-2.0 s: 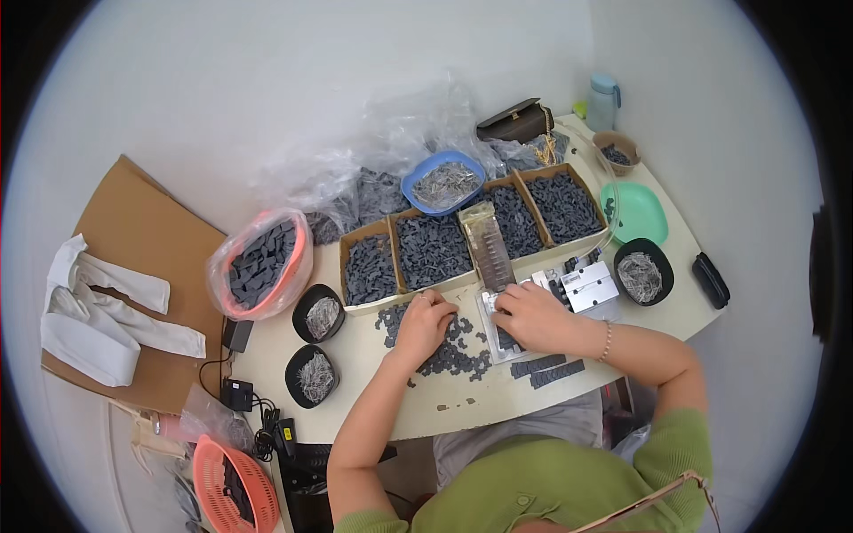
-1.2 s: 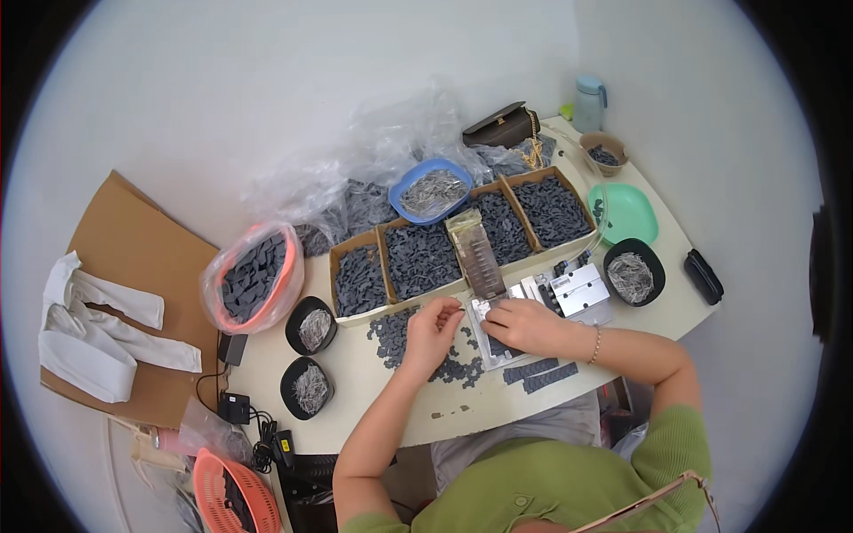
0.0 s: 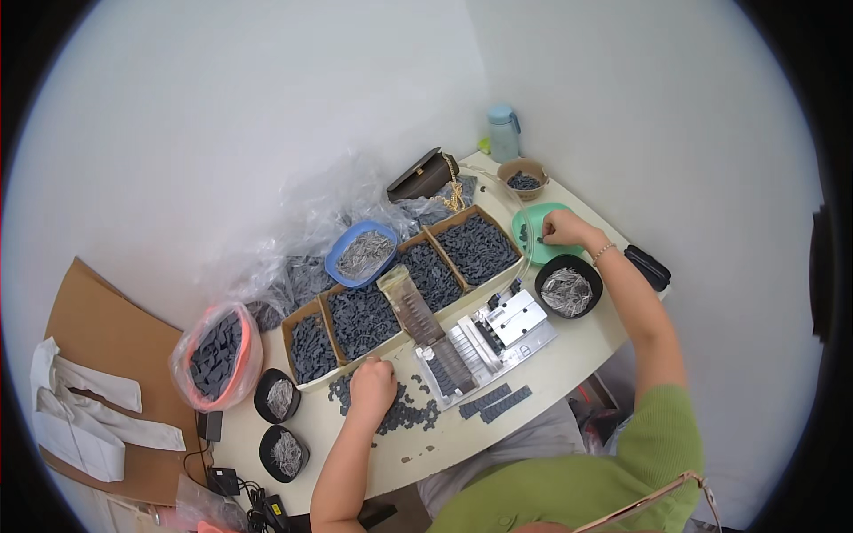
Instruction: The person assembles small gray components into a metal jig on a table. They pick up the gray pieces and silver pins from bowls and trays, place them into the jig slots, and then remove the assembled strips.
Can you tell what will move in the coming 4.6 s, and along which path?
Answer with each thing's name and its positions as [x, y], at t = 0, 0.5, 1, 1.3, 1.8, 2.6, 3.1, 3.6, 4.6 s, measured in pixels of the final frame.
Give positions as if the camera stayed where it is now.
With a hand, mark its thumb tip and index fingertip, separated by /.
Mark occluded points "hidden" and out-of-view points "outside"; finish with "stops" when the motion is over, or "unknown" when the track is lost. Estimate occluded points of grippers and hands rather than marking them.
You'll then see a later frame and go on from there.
small gray link piece: [540, 239] [491, 301] hidden hidden hidden hidden hidden hidden hidden
left hand: [391, 375]/[389, 377] [431, 372]/[433, 356] [397, 398]/[402, 382] [291, 431]/[285, 424] [288, 451]/[283, 451] [357, 417]/[351, 416] [461, 383]/[457, 378] [488, 406]/[458, 375] [290, 401]/[283, 398]
right hand: [548, 241]/[548, 235] [496, 295]/[494, 289] [444, 354]/[441, 350] [451, 358]/[437, 350] [439, 350]/[436, 346] [457, 344]/[443, 336] [569, 293]/[568, 289] [568, 281]/[567, 273] [399, 269]/[396, 266]

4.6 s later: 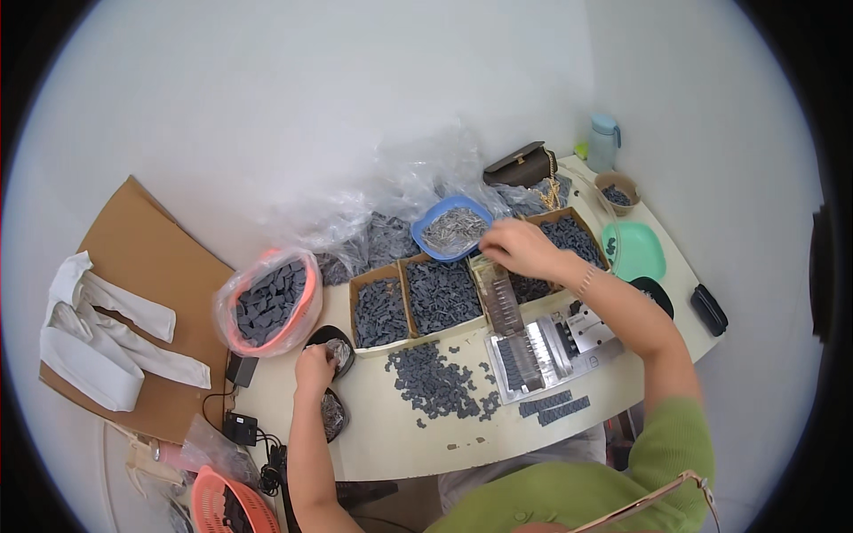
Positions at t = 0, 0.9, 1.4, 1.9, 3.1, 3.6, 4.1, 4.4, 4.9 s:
hinged brown jig lid: [497, 294] [497, 294] [497, 294] [497, 294] [497, 294] [497, 294] [497, 296] [519, 352] [521, 358]
left hand: [335, 363]/[329, 358] [507, 378]/[506, 375] [521, 385]/[522, 369] [524, 395]/[513, 364] [530, 404]/[519, 365] [527, 403]/[517, 366] [508, 393]/[495, 355] [484, 392]/[467, 359] [482, 397]/[472, 366]
right hand: [490, 254]/[487, 249] [470, 226]/[473, 222] [518, 340]/[520, 333] [530, 352]/[518, 341] [542, 365]/[528, 346] [517, 341]/[517, 333] [487, 256]/[486, 244] [532, 373]/[524, 366] [536, 418]/[523, 406]

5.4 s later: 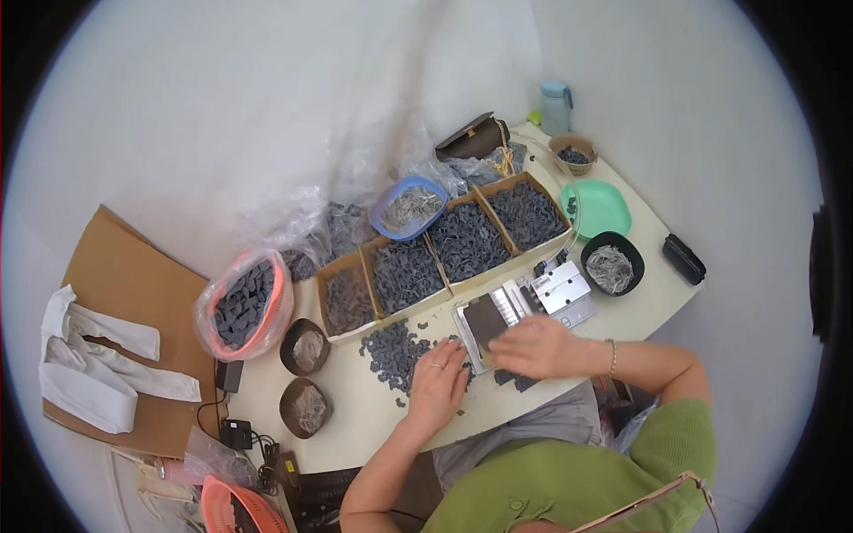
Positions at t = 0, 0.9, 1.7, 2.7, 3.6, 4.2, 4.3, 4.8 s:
hinged brown jig lid: [485, 324] [489, 325] [489, 325] [458, 263] stops
left hand: [469, 373]/[465, 349] [481, 392]/[482, 374] [488, 380]/[493, 354] [489, 364]/[486, 349] [502, 395]/[486, 358] stops
right hand: [511, 353]/[495, 345] [486, 308]/[481, 298] [521, 387]/[511, 374] [498, 294]/[483, 275] [590, 256]/[587, 246] [619, 263]/[621, 259] [621, 258]/[622, 253] [507, 336]/[504, 330]

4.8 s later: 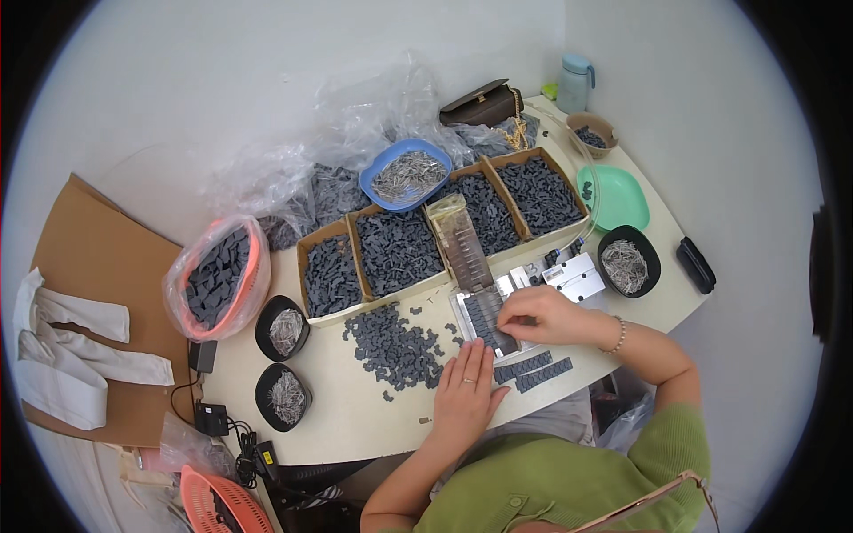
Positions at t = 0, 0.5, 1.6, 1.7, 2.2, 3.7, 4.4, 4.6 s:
hinged brown jig lid: [460, 243] [460, 243] [460, 243] [460, 243] [460, 243] [490, 318] [489, 314] [465, 249]
left hand: [504, 389]/[489, 349] [488, 382]/[476, 345] [475, 347]/[471, 341] [475, 347]/[471, 342] [488, 356]/[489, 339] [421, 337]/[416, 325] [440, 346]/[440, 339] [483, 365]/[483, 353]
right hand: [509, 330]/[506, 323] [513, 330]/[508, 324] [510, 333]/[505, 326] [511, 334]/[506, 327] [516, 333]/[506, 325] [515, 379]/[502, 366] [516, 338]/[502, 332] [477, 244]/[470, 210]

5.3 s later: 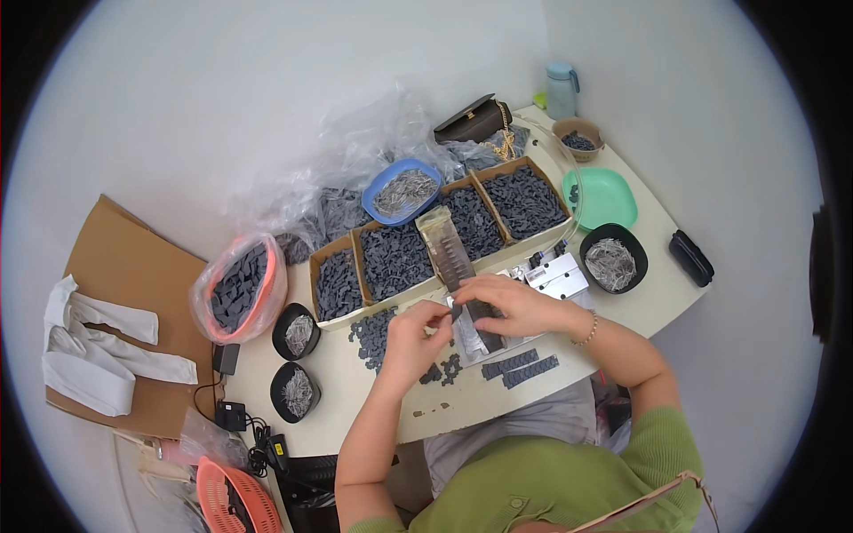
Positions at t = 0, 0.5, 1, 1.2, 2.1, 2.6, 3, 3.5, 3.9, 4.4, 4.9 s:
gray link strip: [464, 321] [483, 340] [483, 342] [486, 341] [489, 348] [464, 350] [465, 354] [465, 358] [457, 362] [465, 349] [465, 353]
left hand: [447, 322]/[448, 316] [474, 347]/[473, 339] [478, 347]/[477, 340] [480, 345]/[479, 339] [486, 354]/[483, 348] [461, 355]/[455, 351] [465, 360]/[460, 355] [470, 363]/[465, 355] [471, 359]/[464, 353] [475, 351]/[471, 343] [474, 356]/[471, 348]
right hand: [477, 320]/[462, 303] [497, 345]/[496, 334] [500, 342]/[496, 335] [500, 340]/[495, 332] [502, 353]/[503, 347] [478, 353]/[479, 345] [479, 357]/[479, 349] [480, 359]/[478, 350] [474, 355]/[473, 349] [486, 343]/[486, 332] [481, 351]/[483, 342]

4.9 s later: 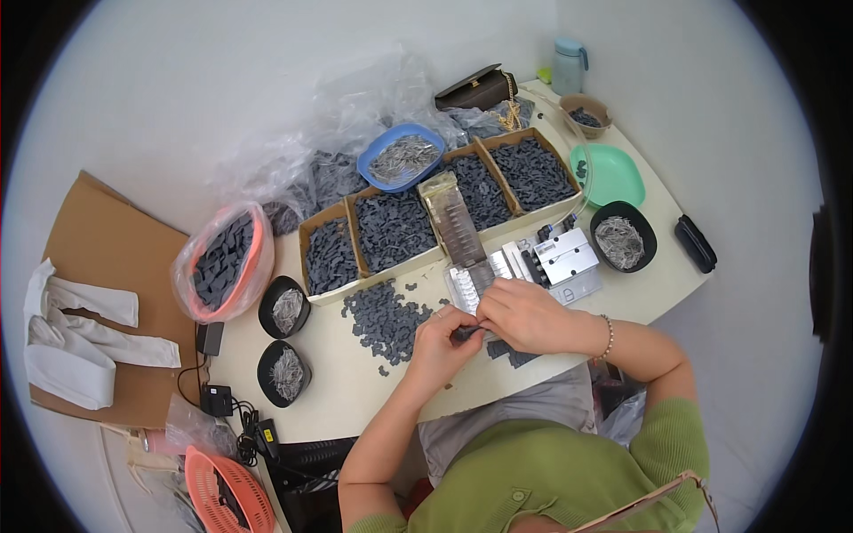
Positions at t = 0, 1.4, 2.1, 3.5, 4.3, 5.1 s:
gray link strip: [469, 329] [473, 323] [462, 337] [474, 338] [463, 280] [467, 290]
left hand: [478, 332]/[475, 324] [471, 328]/[463, 315] [470, 336]/[465, 328] [479, 338]/[476, 333] [466, 305]/[461, 300] [462, 327]/[469, 320]
right hand: [487, 328]/[490, 318] [485, 335]/[474, 314] [482, 334]/[480, 325] [488, 316]/[486, 307] [494, 275]/[498, 267] [620, 226]/[623, 214]

